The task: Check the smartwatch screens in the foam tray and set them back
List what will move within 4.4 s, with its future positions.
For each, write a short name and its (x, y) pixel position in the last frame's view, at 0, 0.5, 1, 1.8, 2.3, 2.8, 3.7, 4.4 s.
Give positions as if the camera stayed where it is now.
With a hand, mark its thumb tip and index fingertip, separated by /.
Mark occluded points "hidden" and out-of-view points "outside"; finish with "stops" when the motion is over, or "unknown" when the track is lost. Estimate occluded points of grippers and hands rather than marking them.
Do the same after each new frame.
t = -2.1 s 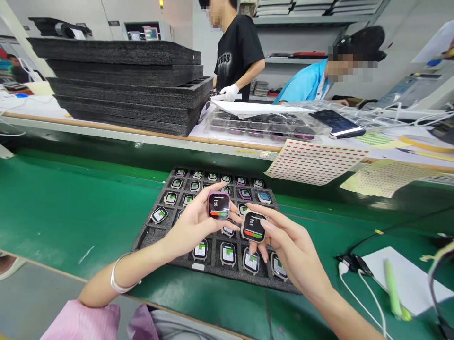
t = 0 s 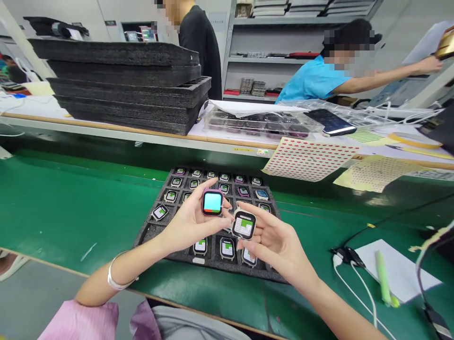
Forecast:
purple smartwatch: (212, 202) (161, 221) (145, 232) (60, 213) hidden hidden hidden hidden
silver smartwatch: (244, 225) (179, 243) (174, 239) (174, 239) hidden hidden hidden hidden
black foam tray of watches: (213, 223) (213, 223) (207, 222) (148, 209) (34, 186) hidden hidden hidden
left hand: (229, 217)/(220, 180) (169, 230)/(167, 207) (156, 240)/(151, 207) (25, 241)/(17, 229) (101, 252)/(110, 238) outside outside outside
right hand: (241, 239)/(237, 203) (183, 250)/(174, 229) (225, 219)/(228, 199) (194, 203)/(201, 194) (115, 208)/(118, 199) outside/(310, 325) unknown

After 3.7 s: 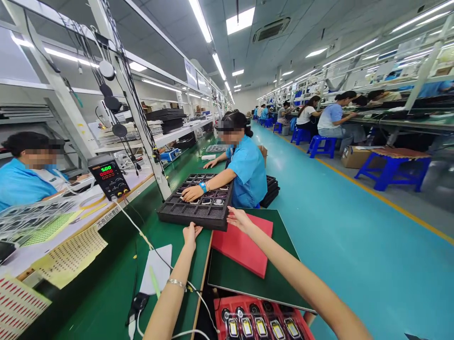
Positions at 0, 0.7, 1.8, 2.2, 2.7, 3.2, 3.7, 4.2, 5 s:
black foam tray of watches: (197, 210) (197, 209) (194, 212) (193, 211) (194, 211) (194, 214) (197, 213) (204, 245) (225, 319)
black foam tray of watches: (200, 195) (200, 195) (200, 195) (200, 195) (198, 194) (196, 189) (197, 179) (198, 194) (198, 194)
left hand: (196, 219)/(197, 220) (198, 220)/(197, 221) (197, 220)/(196, 221) (198, 220)/(197, 222) (197, 219)/(197, 220) (193, 214)/(193, 216) (200, 225)/(197, 228) (196, 267)/(188, 268) outside
right hand: (229, 206)/(228, 207) (219, 200)/(218, 202) (220, 202)/(218, 202) (221, 202)/(219, 202) (219, 194)/(217, 195) (219, 182)/(217, 182) (230, 176)/(227, 176) (244, 201)/(242, 202) (280, 225)/(272, 227)

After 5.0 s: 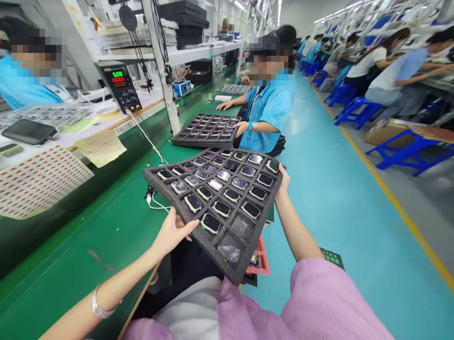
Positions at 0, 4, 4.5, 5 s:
black foam tray of watches: (219, 196) hidden (113, 244) (94, 257)
smartwatch with yellow battery: hidden (221, 131) (119, 205) outside
silver smartwatch: hidden hidden (115, 198) outside
right hand: (279, 162)/(271, 163) (218, 128)/(219, 127) (127, 201)/(129, 184) outside

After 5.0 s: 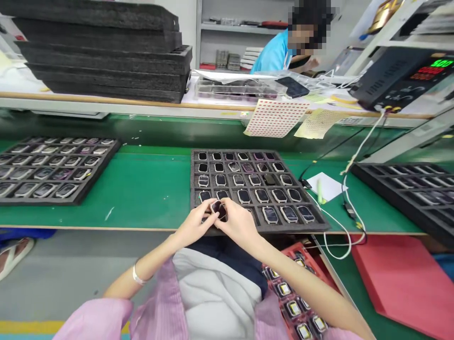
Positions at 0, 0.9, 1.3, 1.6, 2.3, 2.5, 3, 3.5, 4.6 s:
black foam tray of watches: (252, 189) (252, 189) (252, 189) (251, 187) (221, 197) (202, 189) (217, 191) (223, 205) (228, 209)
smartwatch with yellow battery: (216, 210) (212, 207) (214, 208) (214, 218) (214, 218) (214, 218) (214, 218) (214, 218) (268, 156)
silver smartwatch: (222, 212) (224, 222) (247, 168) stops
left hand: (219, 214)/(221, 202) (211, 213)/(213, 206) (210, 217)/(214, 209) (208, 188)/(206, 183) (180, 164)/(181, 161) (156, 183)/(151, 176) (181, 183)/(178, 175) (164, 198)/(154, 208) (245, 178)/(245, 179)
right hand: (216, 215)/(219, 207) (224, 216)/(224, 209) (249, 202)/(246, 199) (295, 220)/(296, 241) (262, 211)/(262, 220) (246, 191)/(245, 191) (287, 184)/(286, 181) (272, 184)/(271, 177) (262, 166)/(263, 160)

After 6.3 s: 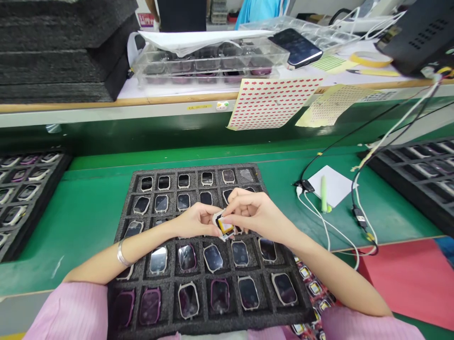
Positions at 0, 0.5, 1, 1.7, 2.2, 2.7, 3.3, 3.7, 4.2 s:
smartwatch with yellow battery: (224, 225) (219, 229) (240, 218) (258, 175) stops
white charging cable with black puck: (328, 227) (328, 227) (328, 227) (317, 213) (379, 212) (187, 187) (211, 238) (210, 242) (215, 245)
silver smartwatch: (146, 182) (146, 182) (146, 182) (146, 182) (146, 182) (146, 182) (161, 185) (165, 175) (165, 199)
left hand: (223, 235)/(230, 226) (217, 242)/(225, 231) (233, 225)/(240, 214) (268, 176)/(249, 173) (150, 184)/(140, 173) (159, 193)/(175, 189) (169, 197)/(176, 201) (174, 209)/(175, 200) (175, 202)/(179, 200)
right hand: (223, 221)/(224, 219) (219, 227)/(213, 216) (231, 217)/(227, 209) (314, 211)/(310, 205) (422, 184)/(400, 190) (179, 192)/(180, 208) (168, 187)/(162, 185) (165, 183)/(162, 174) (174, 205)/(162, 197)

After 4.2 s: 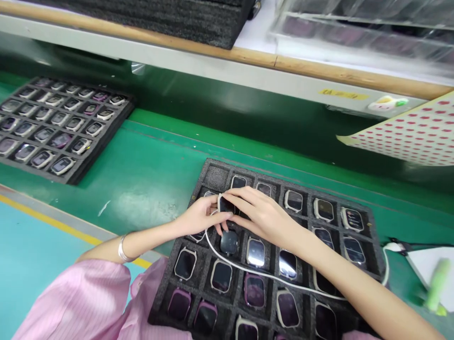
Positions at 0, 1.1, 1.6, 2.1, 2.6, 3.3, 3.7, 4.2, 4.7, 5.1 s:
white charging cable with black puck: (252, 271) (256, 272) (258, 274) (258, 274) (262, 285) (267, 289) (265, 284) stops
silver smartwatch: (226, 204) (226, 211) (227, 212) (229, 207) (219, 177) stops
silver smartwatch: (239, 183) (239, 183) (239, 183) (239, 183) (240, 184) (244, 211) (237, 211) stops
left hand: (236, 214)/(235, 208) (234, 217)/(227, 217) (234, 219)/(228, 216) (235, 219)/(231, 209) (247, 226)/(235, 223) (246, 237)/(246, 217) (247, 220)/(240, 217) stops
right hand: (231, 214)/(220, 198) (229, 221)/(222, 199) (227, 223)/(222, 200) (229, 216)/(224, 197) (235, 186)/(234, 173) (248, 221)/(243, 201) (242, 221)/(233, 201) (240, 224)/(233, 202) stops

